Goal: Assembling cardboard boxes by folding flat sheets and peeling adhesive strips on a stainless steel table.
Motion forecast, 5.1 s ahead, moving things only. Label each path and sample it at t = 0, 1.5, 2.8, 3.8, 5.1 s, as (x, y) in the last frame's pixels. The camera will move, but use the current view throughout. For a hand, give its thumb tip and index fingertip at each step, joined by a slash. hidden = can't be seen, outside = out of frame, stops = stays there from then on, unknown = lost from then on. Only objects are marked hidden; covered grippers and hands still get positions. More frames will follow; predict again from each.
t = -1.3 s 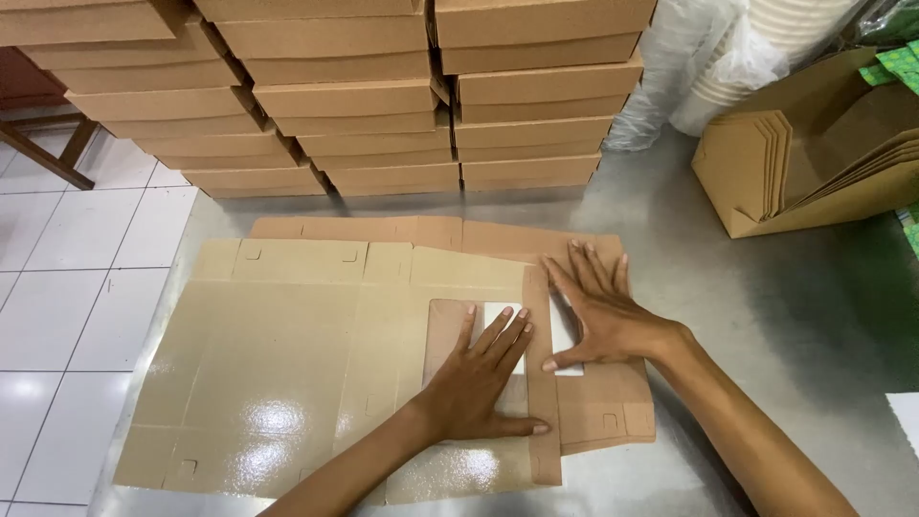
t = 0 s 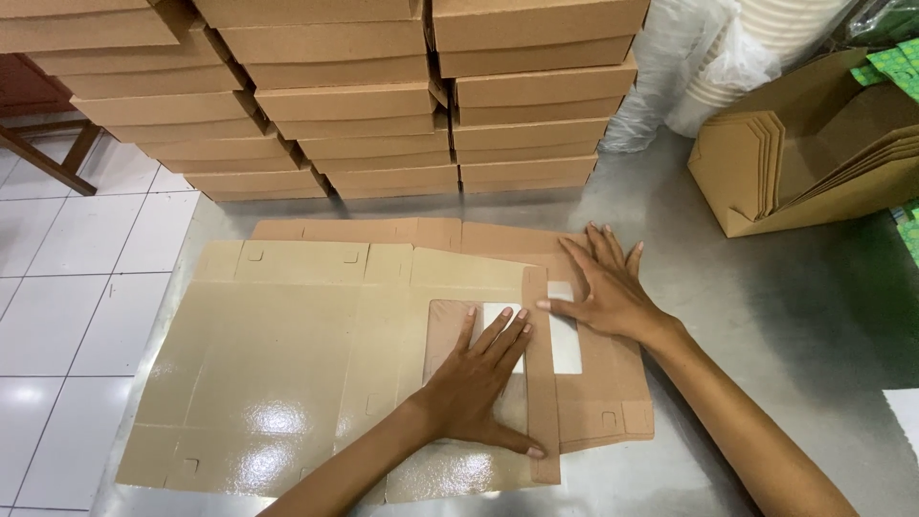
flat cardboard box blank with clear window: (345, 371) (345, 372) (346, 372) (347, 372) (377, 381)
left hand: (538, 462)/(531, 329) (537, 464)/(534, 326) (541, 462)/(528, 320) (540, 435)/(527, 345) (508, 502)/(481, 445)
right hand: (539, 306)/(559, 235) (535, 341)/(558, 241) (539, 446)/(505, 302) (566, 400)/(551, 364) (561, 371)/(551, 356)

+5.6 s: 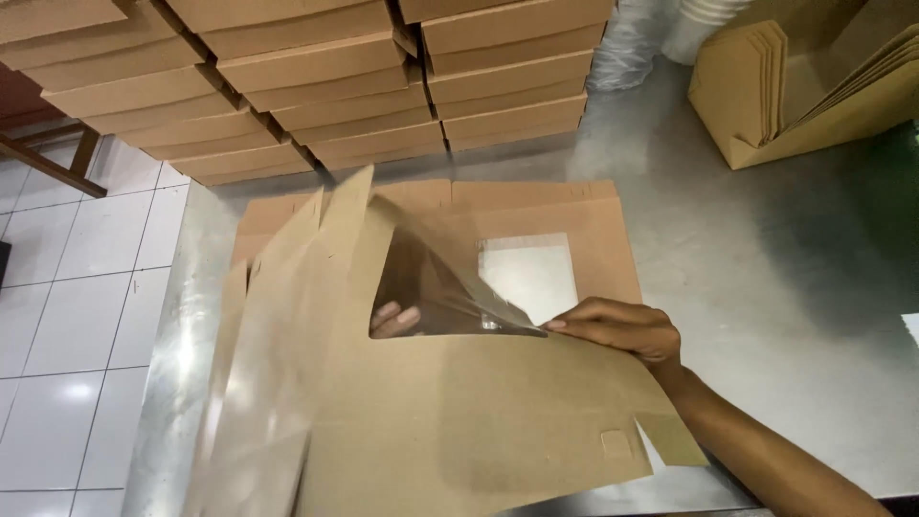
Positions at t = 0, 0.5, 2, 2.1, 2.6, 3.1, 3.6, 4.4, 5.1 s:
flat cardboard box blank with clear window: (352, 366) (294, 318) (372, 371) (369, 372) (366, 369) (359, 348) (358, 311) (368, 336) (352, 375)
left hand: (431, 445)/(408, 410) (436, 284)/(413, 248) (564, 380)/(541, 290) (563, 381)/(540, 290) (552, 386)/(528, 294) (552, 401)/(563, 318) (538, 348)/(547, 321) (541, 349)/(535, 285) (533, 385)/(524, 298)
right hand: (568, 343)/(548, 326) (582, 298)/(576, 333) (537, 327)/(540, 261) (533, 324)/(538, 268) (519, 273)/(502, 239) (523, 272)/(519, 250) (526, 281)/(510, 234) (536, 265)/(527, 248) (528, 290)/(519, 264)

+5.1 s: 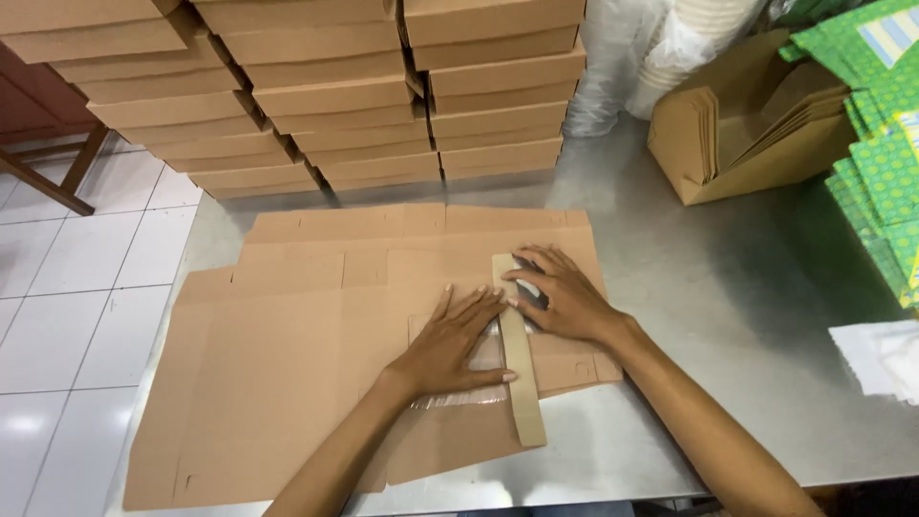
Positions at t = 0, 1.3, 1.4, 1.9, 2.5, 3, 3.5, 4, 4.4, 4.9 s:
left hand: (515, 382)/(508, 308) (511, 404)/(505, 306) (512, 404)/(507, 305) (514, 407)/(507, 309) (515, 406)/(508, 307) (516, 412)/(514, 315) (516, 417)/(513, 318) (516, 419)/(512, 318) (516, 417)/(514, 314) (510, 401)/(485, 269)
right hand: (511, 302)/(504, 280) (516, 387)/(507, 273) (516, 405)/(498, 284) (514, 307)/(511, 263) (513, 306)/(511, 264) (518, 398)/(504, 273) (524, 327)/(511, 263) (525, 306)/(528, 249) (522, 392)/(502, 279) (529, 376)/(502, 281)

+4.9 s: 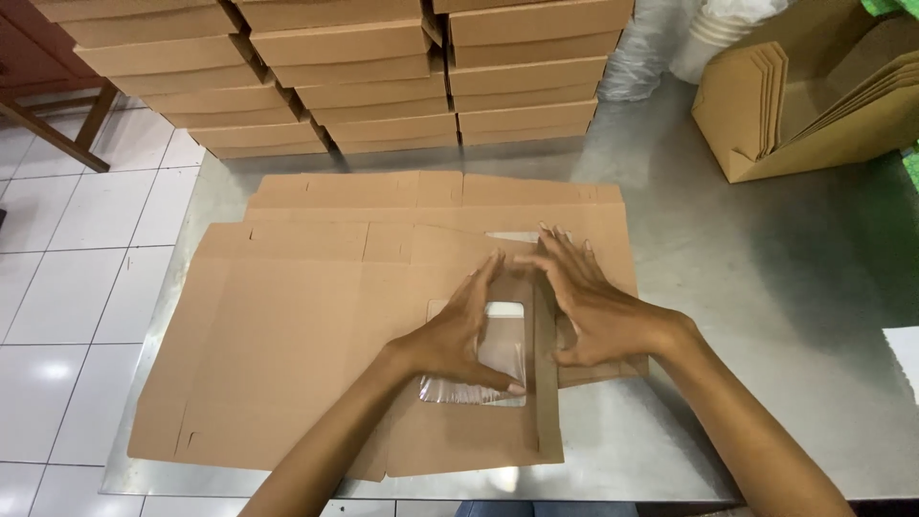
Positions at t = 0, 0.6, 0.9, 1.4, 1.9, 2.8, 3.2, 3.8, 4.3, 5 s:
flat cardboard box blank with clear window: (358, 348) (359, 356) (358, 349) (364, 330) (347, 310) (361, 311) (362, 313) (360, 306) (350, 301) (344, 301)
left hand: (525, 395)/(504, 249) (510, 359)/(479, 228) (522, 340)/(525, 283) (617, 484)/(619, 432) (547, 362)/(528, 322) (505, 314)/(493, 262) (517, 326)/(497, 270) (510, 324)/(489, 267) (499, 311)/(479, 255) (511, 333)/(524, 298)
right hand: (546, 367)/(522, 262) (568, 302)/(540, 291) (546, 287)/(528, 287) (549, 266)/(524, 267) (534, 276)/(522, 262) (519, 260)/(523, 280) (534, 277)/(538, 296) (547, 299)/(547, 238) (560, 370)/(524, 302) (539, 324)/(534, 258)

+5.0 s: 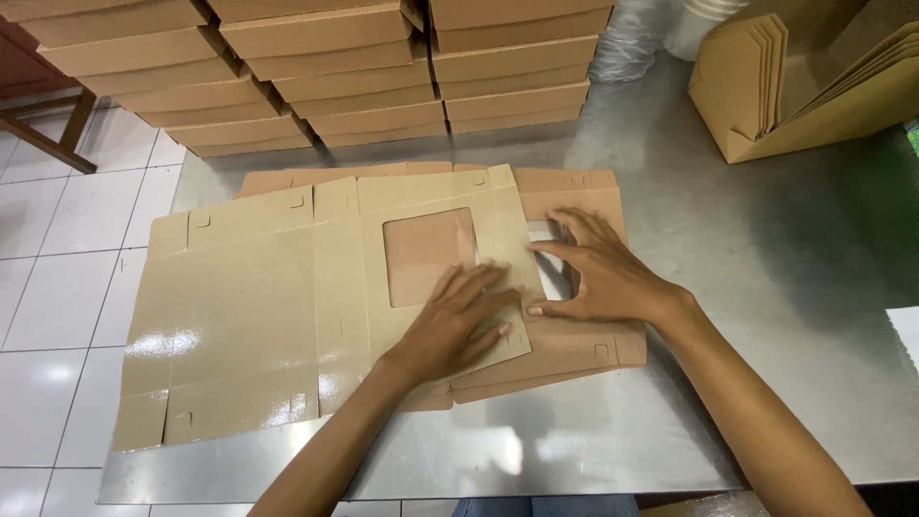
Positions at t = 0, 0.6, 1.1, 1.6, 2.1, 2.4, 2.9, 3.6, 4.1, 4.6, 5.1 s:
right hand: (535, 318)/(528, 249) (539, 314)/(530, 242) (523, 323)/(524, 235) (514, 321)/(523, 235) (530, 321)/(526, 238) (540, 317)/(529, 239) (521, 321)/(523, 236) (526, 319)/(523, 238) (540, 321)/(528, 245) (512, 323)/(521, 237) (530, 318)/(525, 242)

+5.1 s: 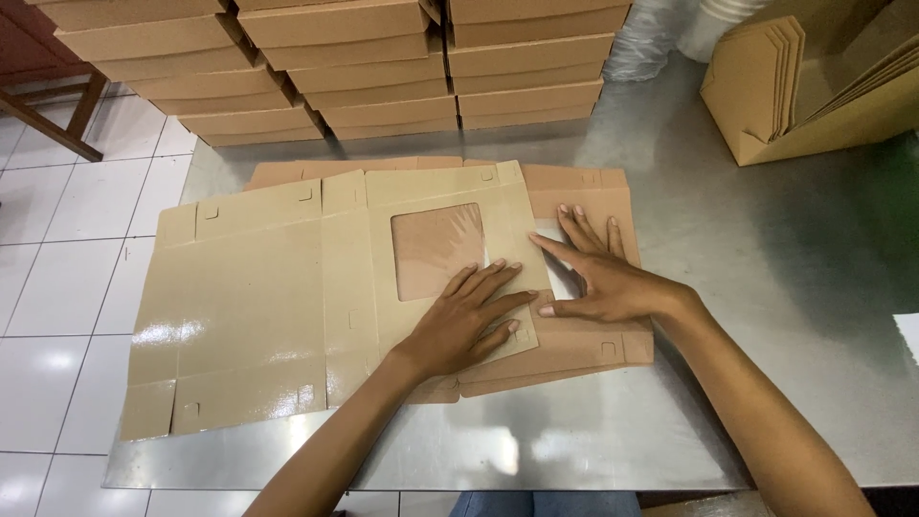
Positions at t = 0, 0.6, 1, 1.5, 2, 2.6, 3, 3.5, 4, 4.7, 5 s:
right hand: (538, 314)/(534, 238) (532, 316)/(532, 240) (530, 310)/(531, 240) (538, 312)/(533, 243) (528, 309)/(529, 240) (529, 308)/(528, 239) (529, 308)/(530, 240) (537, 287)/(528, 240) stops

